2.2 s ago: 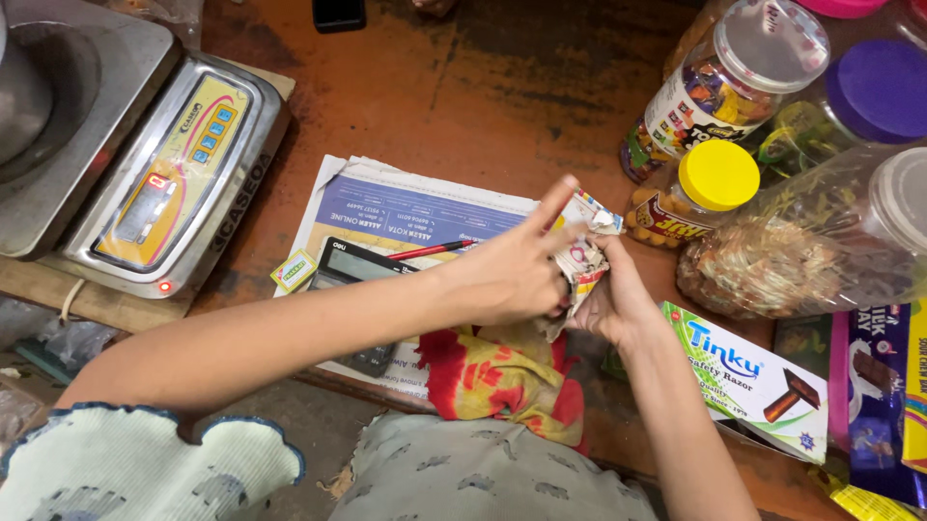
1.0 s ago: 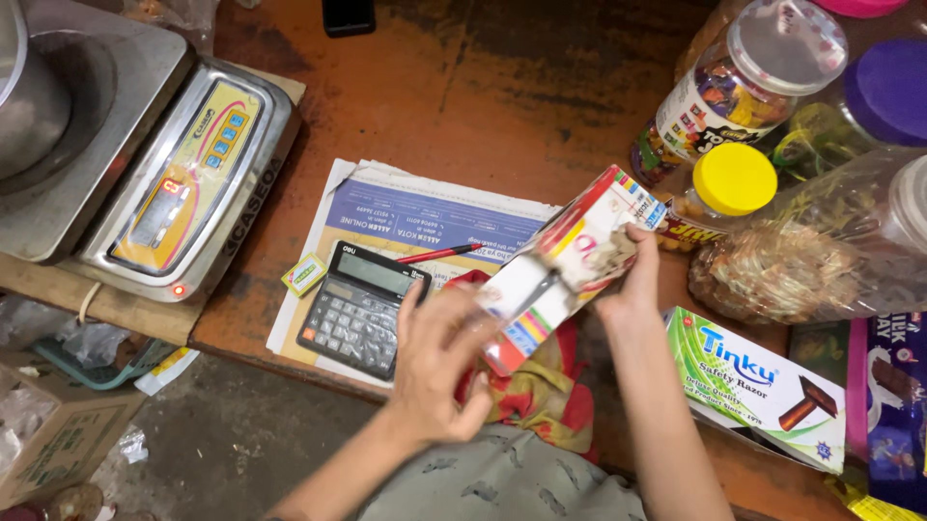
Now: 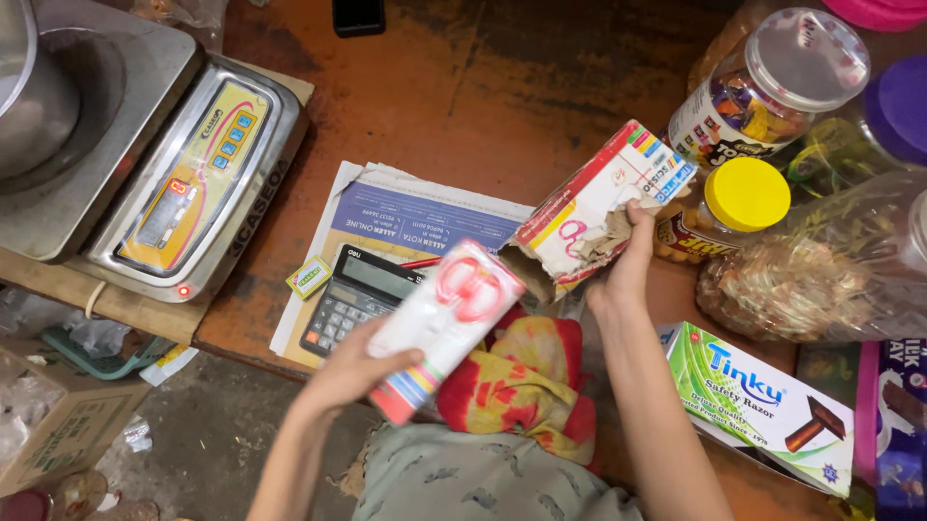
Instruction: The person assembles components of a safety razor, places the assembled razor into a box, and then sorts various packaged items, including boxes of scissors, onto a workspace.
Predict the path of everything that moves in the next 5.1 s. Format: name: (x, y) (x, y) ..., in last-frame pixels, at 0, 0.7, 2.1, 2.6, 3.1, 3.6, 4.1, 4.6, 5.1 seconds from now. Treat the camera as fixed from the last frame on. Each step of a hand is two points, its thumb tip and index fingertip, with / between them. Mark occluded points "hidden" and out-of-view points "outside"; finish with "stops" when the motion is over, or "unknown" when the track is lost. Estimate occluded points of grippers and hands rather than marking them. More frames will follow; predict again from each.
torn cardboard scissors box: (601, 213) (603, 270) (620, 375) (576, 384) (590, 371) (606, 334) (599, 315) (612, 299) (602, 343)
red and yellow cloth: (521, 384) (521, 384) (485, 389) (478, 363) (509, 476) (491, 397) outside (521, 443) (426, 437)
pack of red-handled scissors: (442, 330) (516, 217) (499, 285) stops
left hand: (420, 361)/(418, 330) (502, 250)/(461, 244) (518, 423)/(510, 373) (458, 295)/(457, 270) (554, 390)/(533, 344) (457, 286)/(457, 266) (512, 472)/(530, 425) (568, 423)/(593, 366) (474, 384)/(443, 358)
right hand: (634, 205)/(610, 187) (662, 273)/(625, 243) (683, 348)/(639, 313) (608, 320)/(565, 308) (628, 300)/(578, 285) (666, 287)/(621, 266) (654, 265)/(610, 248) (641, 275)/(653, 232) (673, 320)/(637, 291)

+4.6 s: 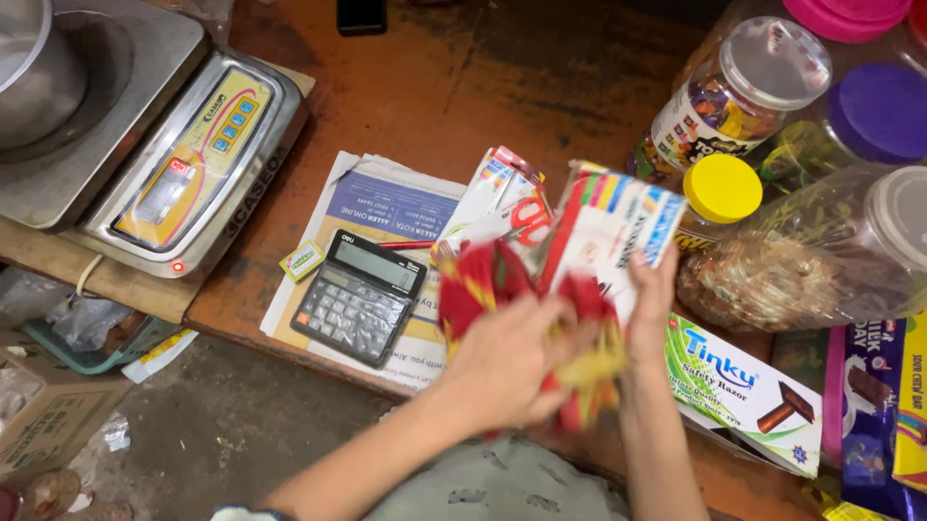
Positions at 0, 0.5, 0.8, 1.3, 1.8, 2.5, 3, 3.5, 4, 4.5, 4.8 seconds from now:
torn cardboard scissors box: (608, 253) (598, 308) (590, 312) (608, 295) (612, 264) (612, 264) (612, 264) (612, 264) (612, 264) (574, 251) (545, 273)
red and yellow cloth: (529, 326) (431, 374) (476, 344) (476, 344) (476, 344) (434, 343) (500, 241) (439, 333) (396, 350) stops
pack of red-handled scissors: (504, 229) (504, 229) (504, 229) (525, 227) (493, 223) (598, 309) (543, 359) (559, 302) (541, 244) (415, 304) (421, 313)
left hand: (563, 388)/(588, 333) (471, 358)/(442, 333) (566, 377)/(531, 304) (504, 263)/(482, 234) (445, 254)/(448, 253) (478, 372)/(475, 336) (552, 294)/(555, 264) (498, 420)/(498, 400) (506, 308)/(498, 267) (360, 311)/(379, 284) (360, 311)/(389, 286)
right hand: (635, 254)/(647, 215) (664, 305)/(630, 278) (624, 320)/(583, 304) (622, 333)/(594, 347) (620, 368)/(625, 336) (648, 275)/(592, 244) (590, 282)/(542, 267) (623, 266)/(554, 254) (605, 240)/(576, 218) (538, 325)/(524, 241) (569, 337)/(588, 245)

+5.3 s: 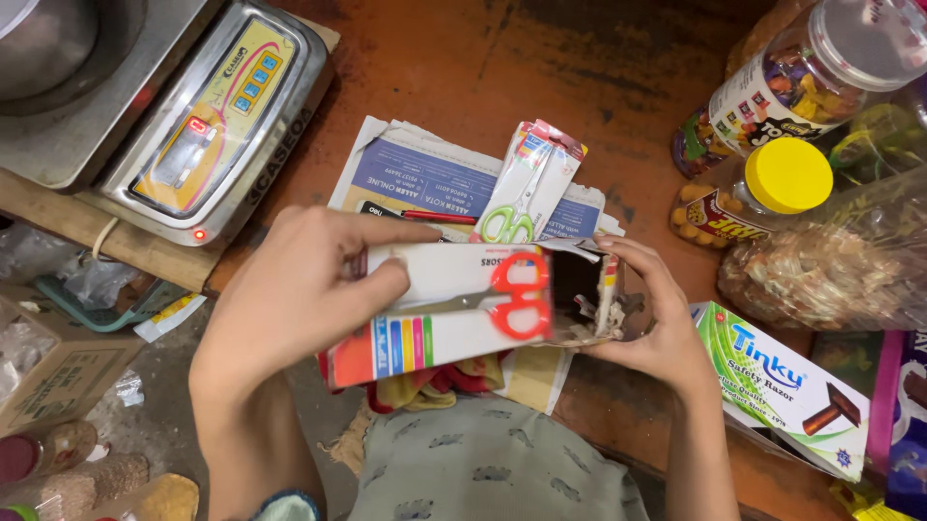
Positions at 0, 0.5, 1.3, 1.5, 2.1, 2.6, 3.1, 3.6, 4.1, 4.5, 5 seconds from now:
torn cardboard scissors box: (579, 294) (583, 299) (606, 302) (608, 298) (607, 308) (631, 299) (630, 296) (633, 301) (633, 305) (629, 309) (640, 310)
pack of red-handled scissors: (442, 311) (505, 313) (554, 290) (567, 290) (562, 300) (589, 299) (589, 296) (590, 298) (592, 300) (590, 304) hidden
pack of green-handled scissors: (529, 187) (529, 187) (529, 187) (529, 187) (524, 198) (506, 238) (503, 228) (512, 271) (519, 283) (457, 218) (510, 281)
left hand: (389, 269)/(417, 238) (484, 282)/(484, 280) (536, 254)/(520, 246) (545, 243)/(520, 242) (516, 236)/(491, 190) (484, 241)/(483, 218) (518, 264)/(522, 265) (486, 238)/(458, 230) (500, 233)/(475, 222) (395, 220)/(367, 166) (442, 292)/(422, 213)
right hand: (579, 345)/(608, 248) (576, 337)/(616, 248) (568, 335)/(619, 243) (573, 338)/(625, 250) (594, 353)/(637, 265) (613, 348)/(669, 263) (613, 343)/(673, 258) (614, 347)/(675, 261) (617, 351)/(677, 269) (616, 353)/(676, 271) (607, 341)/(674, 258)

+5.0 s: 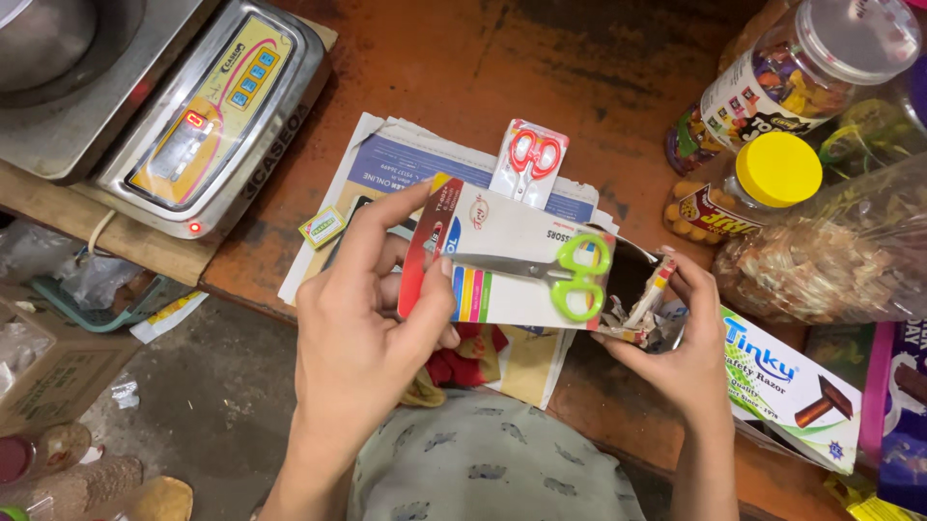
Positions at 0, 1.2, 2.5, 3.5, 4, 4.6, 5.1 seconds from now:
torn cardboard scissors box: (633, 292) (628, 293) (639, 305) (631, 295) (617, 279) (612, 256) (617, 253)
pack of green-handled scissors: (507, 260) (594, 273) (609, 258) (647, 307) (593, 238) (593, 247) (592, 249)
left hand: (441, 270)/(423, 194) (588, 283)/(592, 247) (585, 311)/(609, 261) (626, 367)/(645, 327) (575, 288)/(586, 255) (566, 269)/(578, 241) (566, 254)/(571, 234)
right hand: (601, 333)/(668, 251) (606, 342)/(670, 262) (614, 357)/(681, 281) (623, 336)/(708, 306) (581, 324)/(669, 252) (568, 308)/(649, 233) (567, 307)/(652, 238)

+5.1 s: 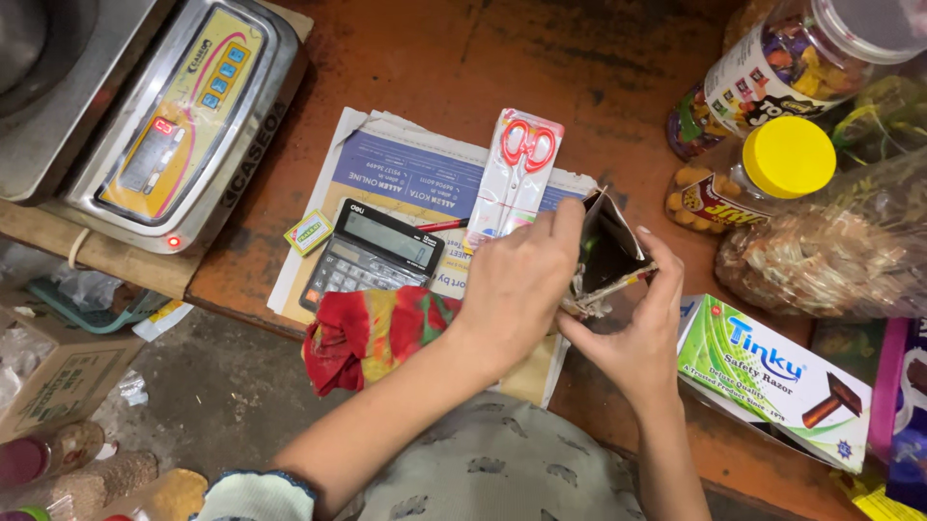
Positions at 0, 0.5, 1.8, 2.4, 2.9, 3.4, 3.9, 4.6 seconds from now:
torn cardboard scissors box: (608, 256) (599, 261) (596, 263) (597, 266) (580, 255) (580, 272) (595, 268) (595, 268)
pack of red-handled scissors: (514, 179) (514, 179) (518, 186) (497, 199) (446, 215) (454, 244) (612, 306) (658, 296)
packs of green-handled scissors: hidden hidden hidden hidden (485, 191) (502, 206) (592, 221) (742, 246)
left hand: (556, 258)/(559, 239) (571, 265)/(558, 268) (537, 199)/(489, 140) (506, 193)/(469, 171) (435, 187)/(449, 188) (454, 229)/(454, 199) (603, 322)/(560, 237) (635, 383)/(610, 362)
right hand: (561, 309)/(648, 235) (553, 314)/(636, 246) (584, 318)/(648, 235) (588, 315)/(653, 233) (569, 303)/(600, 195) (511, 283)/(544, 194) (648, 269)/(596, 227) (692, 263)/(633, 227)

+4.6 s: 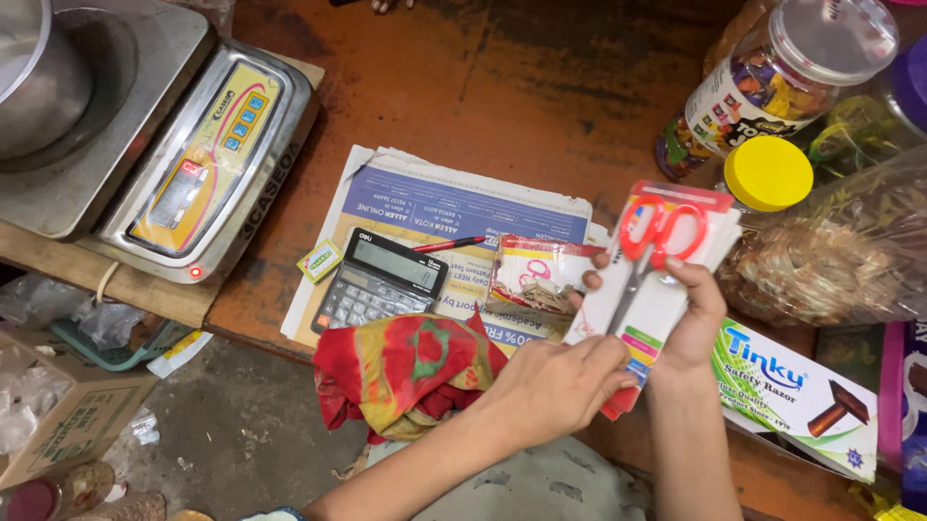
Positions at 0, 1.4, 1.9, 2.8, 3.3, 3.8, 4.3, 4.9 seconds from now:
pack of red-handled scissors: (645, 294) (640, 340) (585, 338) (527, 336) (481, 315) (562, 340) (564, 354) (475, 273)
pack of red-handled scissors: hidden hidden hidden hidden hidden hidden (592, 409) (639, 353)
packs of green-handled scissors: (721, 246) hidden (664, 307) (615, 351) (575, 369) (585, 385) stops
left hand: (631, 380)/(607, 361) (456, 223)/(443, 214) (581, 324)/(551, 262) (513, 278)/(529, 270) (479, 260)/(527, 281) (548, 293)/(546, 269) (554, 294)/(564, 297) (461, 270)/(470, 257)
right hand: (676, 264)/(622, 235) (708, 292)/(617, 262) (636, 302)/(613, 285) (613, 359)/(630, 322) (546, 405)/(559, 329) (592, 337)/(575, 308) (610, 359)/(593, 328) (630, 391)/(646, 329)

